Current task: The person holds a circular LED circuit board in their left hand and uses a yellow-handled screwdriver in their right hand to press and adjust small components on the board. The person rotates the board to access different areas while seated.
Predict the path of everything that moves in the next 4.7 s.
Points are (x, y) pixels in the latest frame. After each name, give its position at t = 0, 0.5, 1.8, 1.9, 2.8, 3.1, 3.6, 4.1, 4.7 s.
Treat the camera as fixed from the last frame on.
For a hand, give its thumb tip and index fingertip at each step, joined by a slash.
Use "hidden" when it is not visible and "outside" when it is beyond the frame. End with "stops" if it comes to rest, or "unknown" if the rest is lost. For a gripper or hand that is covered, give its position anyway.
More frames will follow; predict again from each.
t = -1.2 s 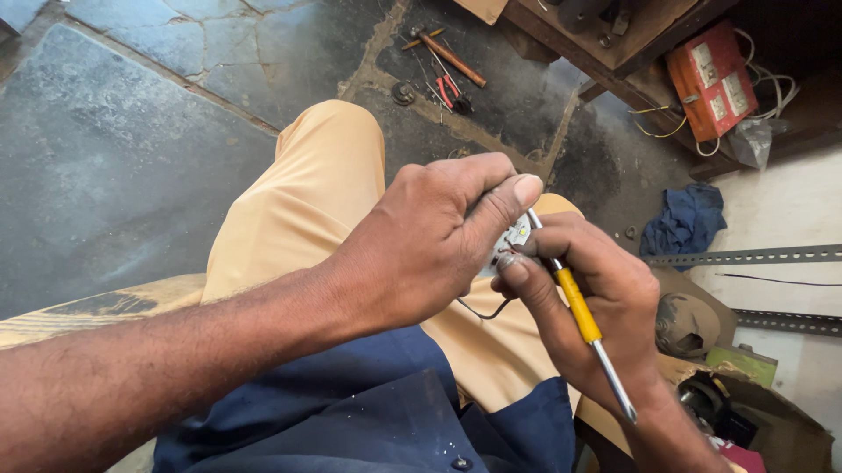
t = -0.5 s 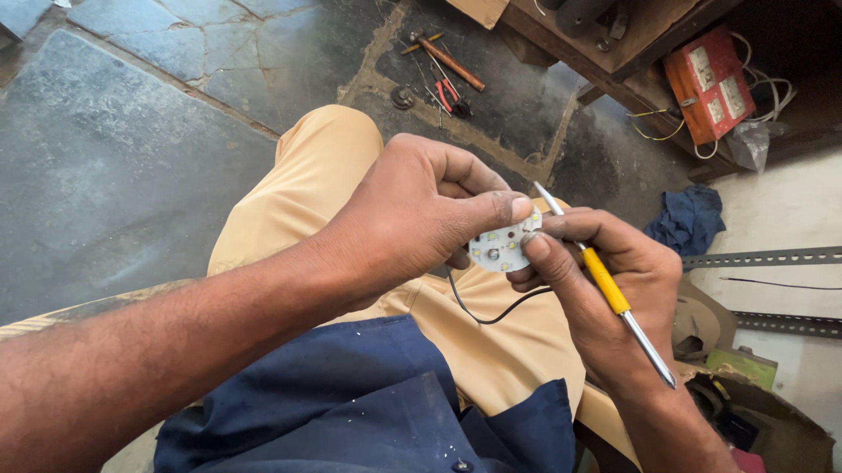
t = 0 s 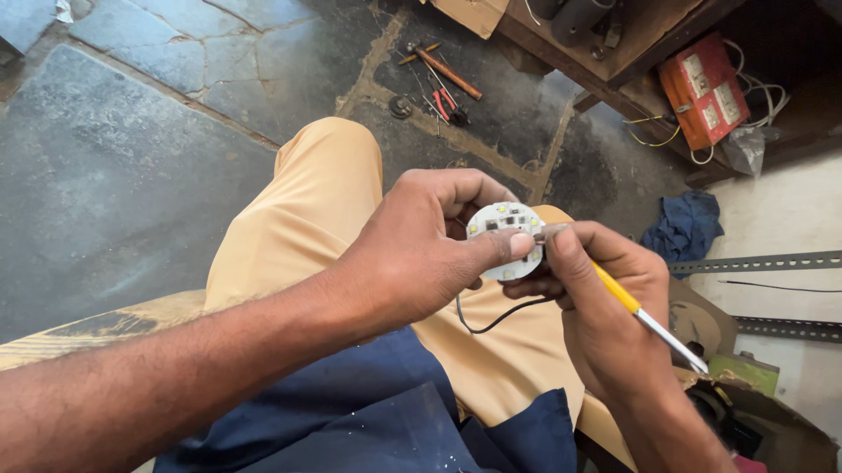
round white LED circuit board with black wire: (505, 240) (496, 236) (525, 226) (527, 225) (541, 223) (540, 220) (541, 217) (554, 247) (550, 238)
left hand: (535, 240)/(525, 225) (527, 229)/(523, 226) (525, 243)/(544, 170) (516, 241)/(521, 194) (522, 235)/(548, 210) (521, 214)/(509, 227) (520, 210)/(547, 201) (521, 241)/(530, 228) (528, 239)/(535, 223)
right hand: (559, 238)/(529, 242) (540, 247)/(517, 244) (556, 244)/(536, 245) (555, 242)/(535, 243) (573, 231)/(544, 236) (561, 242)/(537, 247) (559, 238)/(532, 235) (542, 255)/(532, 236) (547, 246)/(535, 243)

